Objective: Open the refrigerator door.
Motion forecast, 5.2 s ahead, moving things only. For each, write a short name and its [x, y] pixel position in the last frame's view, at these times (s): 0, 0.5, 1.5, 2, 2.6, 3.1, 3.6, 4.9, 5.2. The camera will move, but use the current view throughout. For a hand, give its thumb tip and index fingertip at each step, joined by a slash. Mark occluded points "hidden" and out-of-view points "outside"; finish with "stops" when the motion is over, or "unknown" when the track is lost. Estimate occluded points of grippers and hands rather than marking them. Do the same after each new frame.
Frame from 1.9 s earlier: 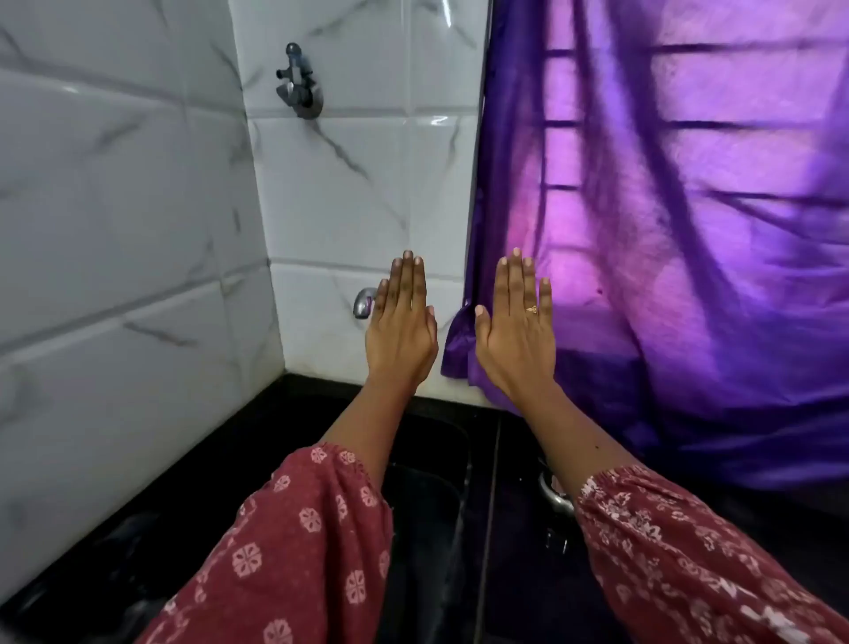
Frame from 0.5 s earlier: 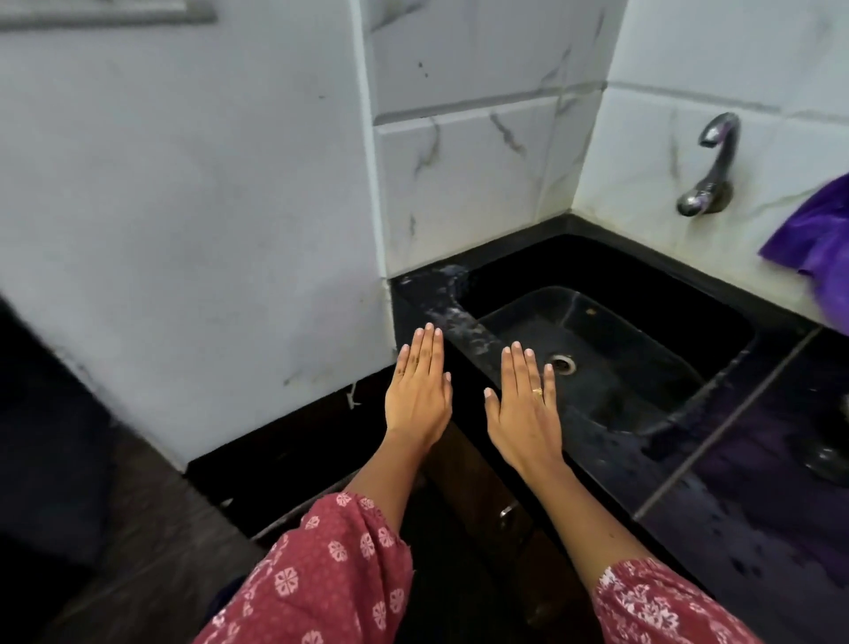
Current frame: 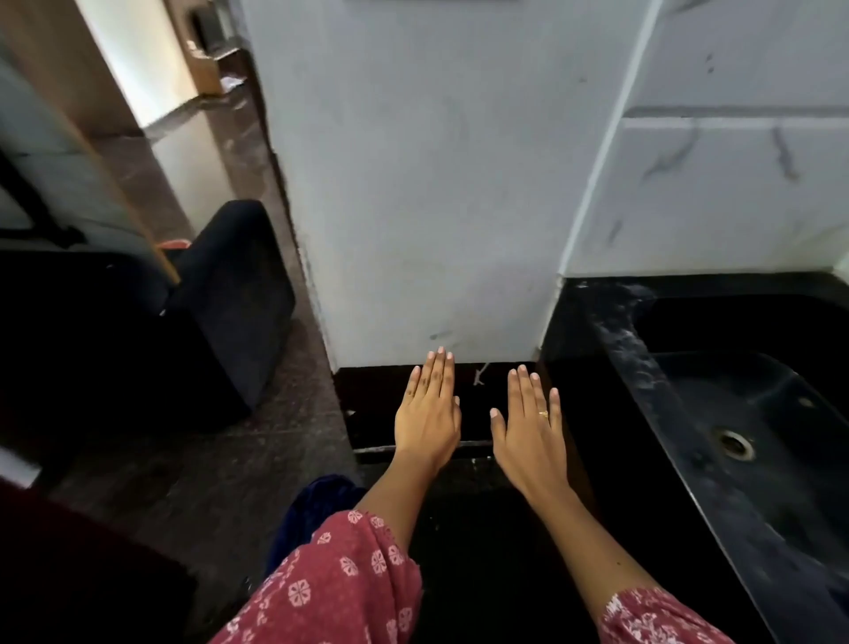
maroon refrigerator door: [73, 578] [73, 578] [73, 578] [73, 578] [73, 578] outside outside outside outside
left hand: [455, 395]/[445, 349] [340, 434]/[312, 398] outside unknown
right hand: [495, 405]/[516, 370] [385, 437]/[391, 392] outside outside unknown

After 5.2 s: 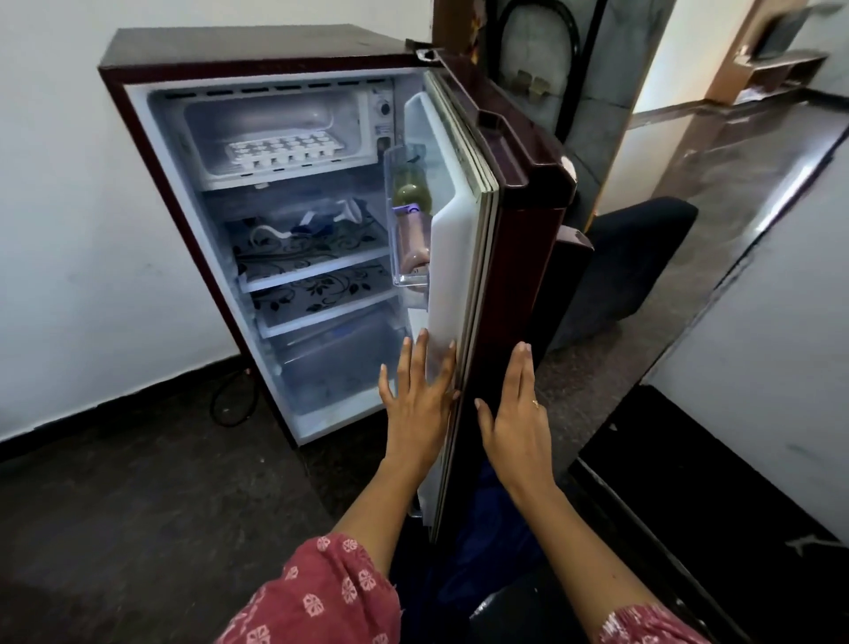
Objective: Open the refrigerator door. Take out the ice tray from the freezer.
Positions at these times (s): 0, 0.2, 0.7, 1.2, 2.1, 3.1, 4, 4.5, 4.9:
maroon refrigerator door: [464, 279] [475, 280] [500, 281] [513, 278] [510, 282] [523, 270] stops
left hand: [452, 395]/[448, 341] [468, 402]/[474, 347] [512, 396]/[516, 332] [542, 390]/[551, 325] [510, 399]/[515, 338] [311, 259]/[291, 213] [240, 151]/[214, 133] [236, 154]/[224, 151] [238, 151]/[221, 143]
right hand: [476, 399]/[520, 341] [505, 392]/[554, 340] [546, 380]/[604, 333] [573, 363]/[639, 320] [560, 384]/[566, 331] [344, 234]/[345, 210] [317, 135]/[320, 122] [316, 142]/[328, 131] [321, 141]/[331, 131]

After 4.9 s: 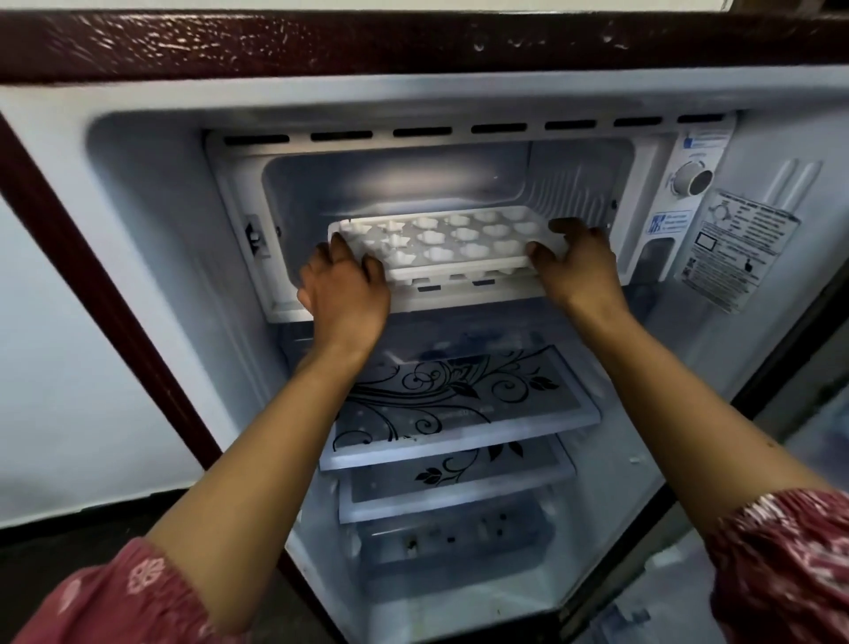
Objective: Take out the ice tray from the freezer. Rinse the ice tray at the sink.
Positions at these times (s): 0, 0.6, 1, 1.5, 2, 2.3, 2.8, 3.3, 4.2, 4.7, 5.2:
white ice tray: [442, 240] [497, 369] outside hidden hidden hidden hidden hidden hidden hidden hidden
left hand: [362, 251]/[337, 228] [373, 379]/[332, 333] outside/[344, 580] unknown
right hand: [533, 237]/[551, 216] [627, 374]/[647, 338] outside unknown

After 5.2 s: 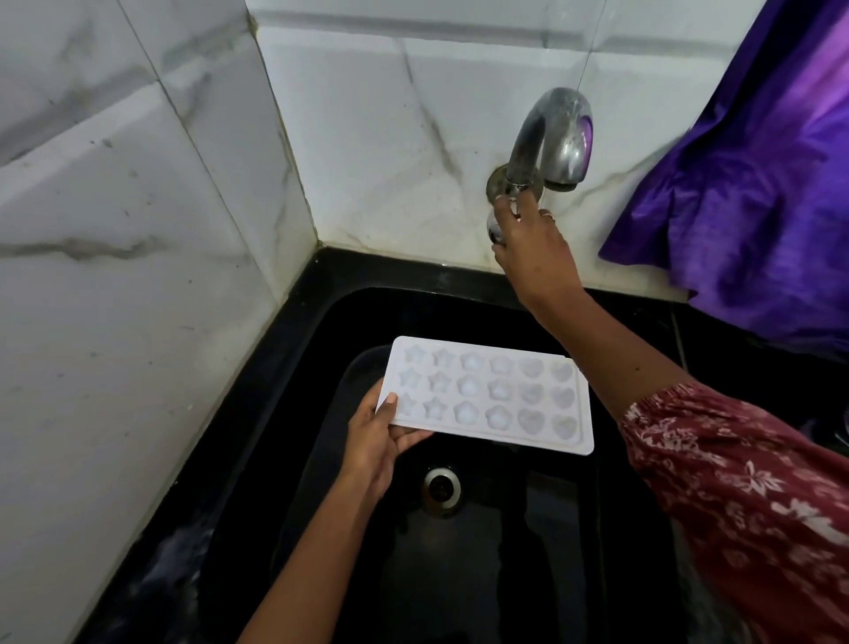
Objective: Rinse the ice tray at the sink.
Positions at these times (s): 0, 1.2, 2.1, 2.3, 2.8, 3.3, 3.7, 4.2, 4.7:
white ice tray: [484, 393] [506, 381] [503, 342] [489, 352] [445, 350] [488, 369] [468, 391] [495, 374] [469, 361]
left hand: [395, 395]/[400, 375] [417, 385]/[420, 366] [411, 383]/[414, 363] [403, 385]/[406, 364] [371, 394]/[371, 377] [398, 392]/[408, 378] [381, 369]/[411, 392] [405, 368]/[433, 369] [396, 386]/[423, 388]
right hand: [505, 238]/[504, 196] [509, 249]/[509, 205] [437, 352]/[457, 309] [409, 407]/[411, 365] [468, 345]/[503, 307] [469, 426]/[449, 399] [497, 350]/[486, 351] [463, 329]/[475, 322] [442, 424]/[433, 386]

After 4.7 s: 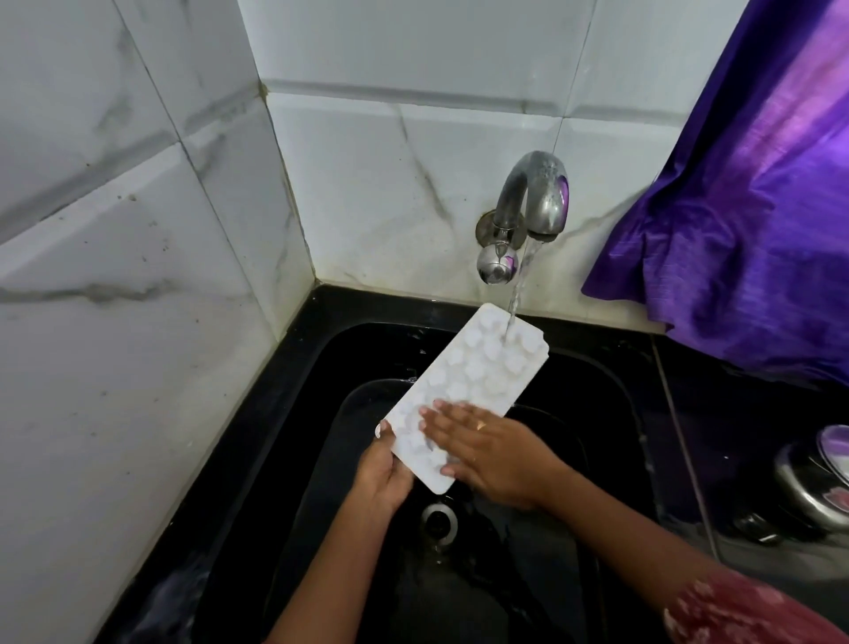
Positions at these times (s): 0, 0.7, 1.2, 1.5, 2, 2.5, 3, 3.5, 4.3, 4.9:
white ice tray: [464, 393] [441, 407] [428, 418] [414, 415] [470, 431] [524, 418] [475, 386] [422, 388] [552, 405] [441, 422]
left hand: [393, 419]/[420, 420] [325, 397]/[386, 404] [358, 440]/[358, 398] [342, 445]/[337, 390] [398, 452]/[393, 397] [448, 431]/[446, 382] [393, 384]/[397, 361] [337, 391]/[344, 369] [458, 386]/[467, 366] [354, 418]/[357, 393]
right hand: [440, 456]/[430, 418] [500, 396]/[511, 365] [513, 457]/[494, 395] [499, 440]/[494, 390] [559, 472]/[556, 419] [619, 462]/[616, 411] [564, 421]/[558, 374] [508, 414]/[501, 368] [649, 457]/[648, 404] [518, 354]/[538, 304]

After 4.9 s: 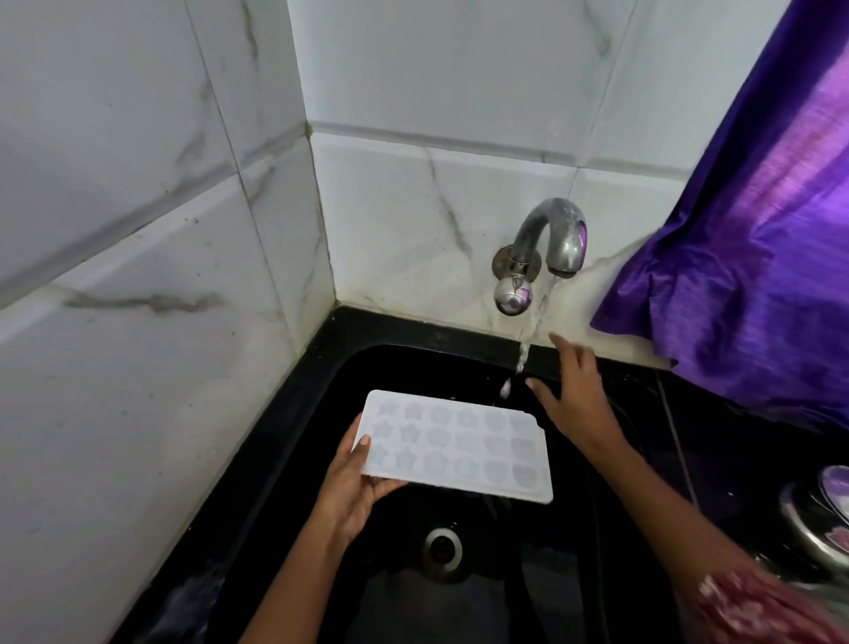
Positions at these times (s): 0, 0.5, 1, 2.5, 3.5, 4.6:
right hand: [530, 381]/[551, 335] [529, 336]/[527, 326] [489, 294]/[508, 254] [516, 445]/[524, 422] [518, 437]/[525, 417] [488, 431]/[494, 412]

